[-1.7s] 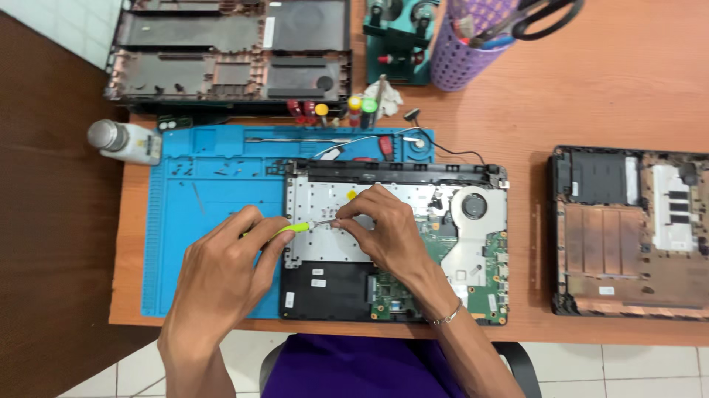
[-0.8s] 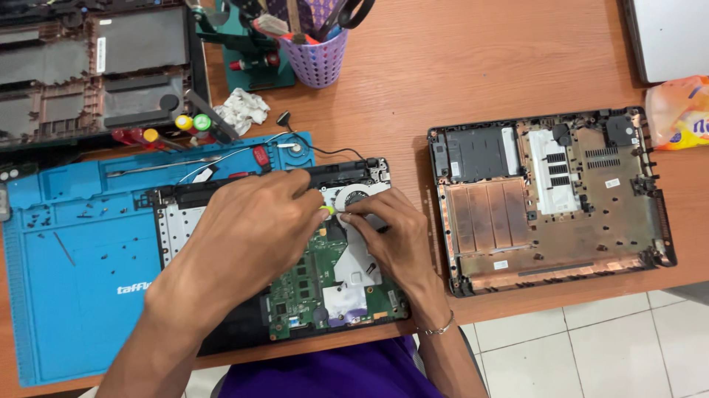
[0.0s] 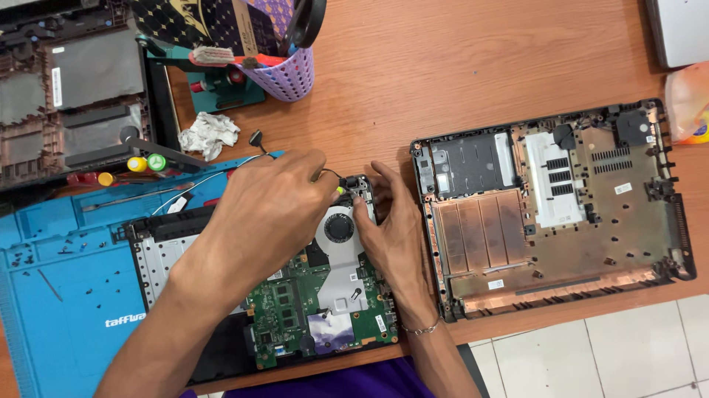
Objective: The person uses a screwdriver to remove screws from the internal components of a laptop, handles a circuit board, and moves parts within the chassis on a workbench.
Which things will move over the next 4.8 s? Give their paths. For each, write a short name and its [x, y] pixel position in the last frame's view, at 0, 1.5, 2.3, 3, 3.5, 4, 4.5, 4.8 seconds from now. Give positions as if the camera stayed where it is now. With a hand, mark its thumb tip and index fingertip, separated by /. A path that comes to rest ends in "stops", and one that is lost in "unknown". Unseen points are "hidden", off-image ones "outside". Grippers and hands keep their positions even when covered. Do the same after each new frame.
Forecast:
lime green precision screwdriver: [339, 190] [331, 189] [346, 189] [350, 186] [350, 184] [354, 187] hidden hidden
left hand: [314, 196]/[314, 196] [303, 199]/[313, 188] [317, 191]/[323, 186] [322, 192]/[329, 182] [317, 189]/[325, 182] [326, 189]/[329, 183] [325, 190]/[327, 188] [360, 199]/[375, 183]

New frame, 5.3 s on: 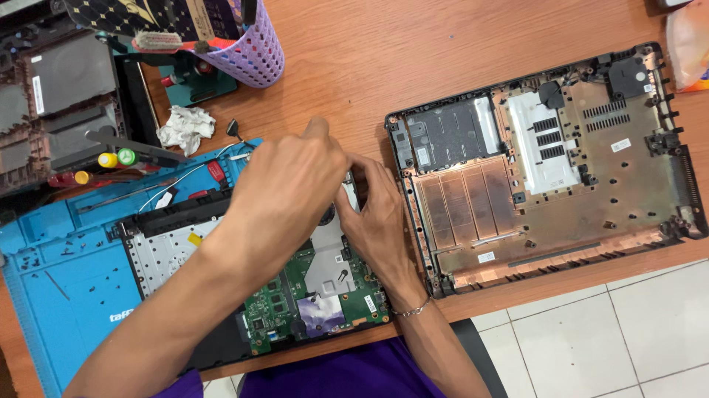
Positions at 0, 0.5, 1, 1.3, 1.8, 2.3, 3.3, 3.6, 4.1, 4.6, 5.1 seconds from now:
lime green precision screwdriver: hidden hidden [285, 177] [287, 181] [282, 208] [295, 215] [293, 135] [286, 124] stops
open laptop chassis with green motherboard: [256, 264] [256, 264] [256, 264] [256, 264] [256, 264] [256, 264] [256, 264] [256, 264] [255, 270] [254, 274] [250, 282]
left hand: [299, 184]/[304, 173] [307, 173]/[282, 171] [291, 180]/[277, 178] [289, 187]/[274, 189] [284, 209]/[277, 209] [297, 222]/[287, 220] [293, 143]/[291, 136] [312, 168]/[306, 158] [319, 352]/[310, 293] [307, 356]/[295, 326] [184, 378]/[141, 363]
right hand: [334, 186]/[347, 158] [333, 188]/[344, 160] [336, 186]/[344, 161] [340, 188]/[343, 159] [347, 188]/[348, 160] [346, 189]/[346, 162] [342, 190]/[349, 170] [342, 193]/[352, 170] [364, 243]/[362, 206] [381, 300]/[389, 256] [382, 331]/[404, 279]

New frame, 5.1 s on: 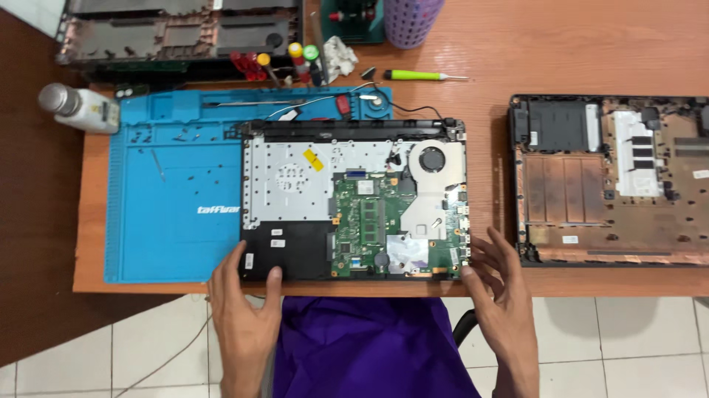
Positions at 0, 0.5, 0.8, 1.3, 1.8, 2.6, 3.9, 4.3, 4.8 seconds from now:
left hand: [276, 269]/[240, 244] [289, 278]/[242, 241] [308, 290]/[262, 240] [432, 291]/[442, 277] [433, 295]/[441, 281] [430, 295]/[436, 284] [375, 282]/[386, 264] [378, 280]/[392, 256] [377, 261]/[398, 235]
right hand: [467, 269]/[492, 230] [468, 265]/[497, 227] [473, 261]/[492, 224] [495, 256]/[495, 228] [469, 284]/[482, 232] [459, 275]/[478, 235] [409, 278]/[433, 239] [408, 281]/[435, 254] [414, 274]/[434, 260]

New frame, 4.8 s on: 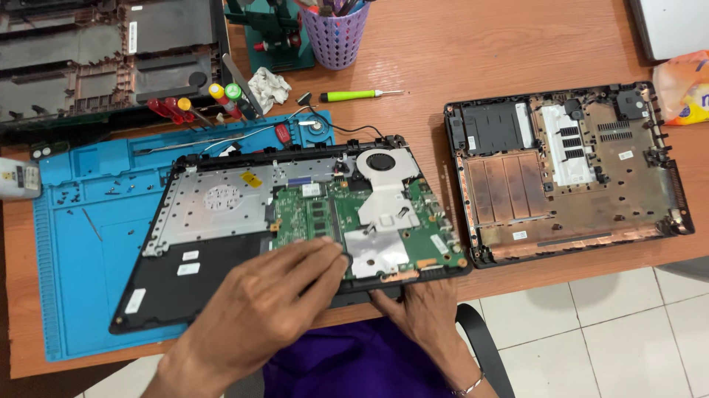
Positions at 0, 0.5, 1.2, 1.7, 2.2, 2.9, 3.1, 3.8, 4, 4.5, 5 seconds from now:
left hand: [317, 290]/[334, 260] [327, 303]/[337, 284] [336, 308]/[340, 282] [337, 309]/[337, 282] [366, 164]/[359, 119] [378, 159]/[375, 124] [382, 150]/[385, 124] [392, 140]/[388, 132] [393, 135]/[390, 129] [386, 139]/[385, 129] [243, 181]/[243, 183]
right hand: [371, 290]/[390, 272] [443, 275]/[440, 242] [390, 152]/[393, 126] [391, 146]/[391, 134] [404, 162]/[420, 121] [428, 169]/[411, 140] [430, 170]/[411, 143] [435, 169]/[415, 142] [436, 168]/[414, 143] [434, 167]/[414, 143] [404, 165]/[420, 142]

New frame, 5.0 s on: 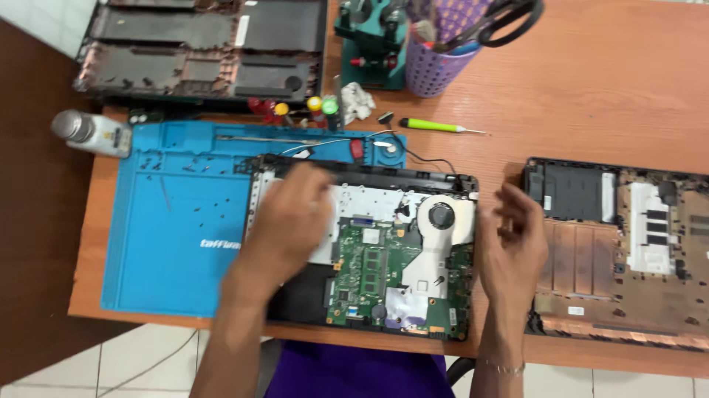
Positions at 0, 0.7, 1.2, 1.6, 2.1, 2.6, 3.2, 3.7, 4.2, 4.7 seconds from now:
lime green precision screwdriver: [442, 127] [442, 127] [442, 127] [442, 127] [442, 127] [442, 127] [446, 138] [322, 208] [214, 217] [148, 186]
left hand: [327, 195]/[325, 196] [201, 260]/[198, 262] [203, 263]/[200, 266] [197, 256]/[194, 256] [180, 242]/[181, 243] [183, 233]/[182, 230] [283, 227]/[279, 224] [242, 236]/[225, 205] [181, 230]/[179, 222] [113, 195]/[121, 189]
right hand: [485, 213]/[506, 191] [474, 183]/[479, 184] [469, 189]/[478, 186] [474, 185]/[478, 180] [479, 183]/[486, 177] [470, 186]/[480, 172] [455, 144]/[460, 136] [325, 218]/[326, 205] [239, 201]/[240, 197] [230, 169]/[230, 160]

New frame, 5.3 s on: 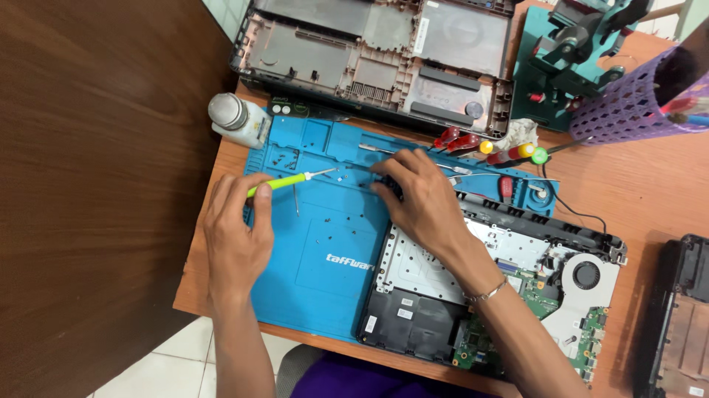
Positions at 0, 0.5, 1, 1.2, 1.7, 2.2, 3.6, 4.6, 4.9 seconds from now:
lime green precision screwdriver: [291, 180] [360, 213] [440, 236] [470, 243] [518, 250] [558, 264] [650, 255] [662, 260] [664, 261]
left hand: [266, 186]/[269, 183] [339, 217]/[339, 211] [432, 240]/[430, 234] [471, 247]/[466, 237] [540, 257]/[533, 249] [589, 271]/[588, 262] [675, 268]/[669, 253] [688, 268]/[681, 255] [697, 262]/[686, 250]
right hand: [374, 190]/[374, 172] [414, 218]/[412, 205] [494, 254]/[494, 234] [521, 264]/[526, 235] [560, 279]/[569, 250] [590, 290]/[604, 260] [633, 272]/[675, 247] [610, 262]/[637, 237] [612, 260]/[637, 237]

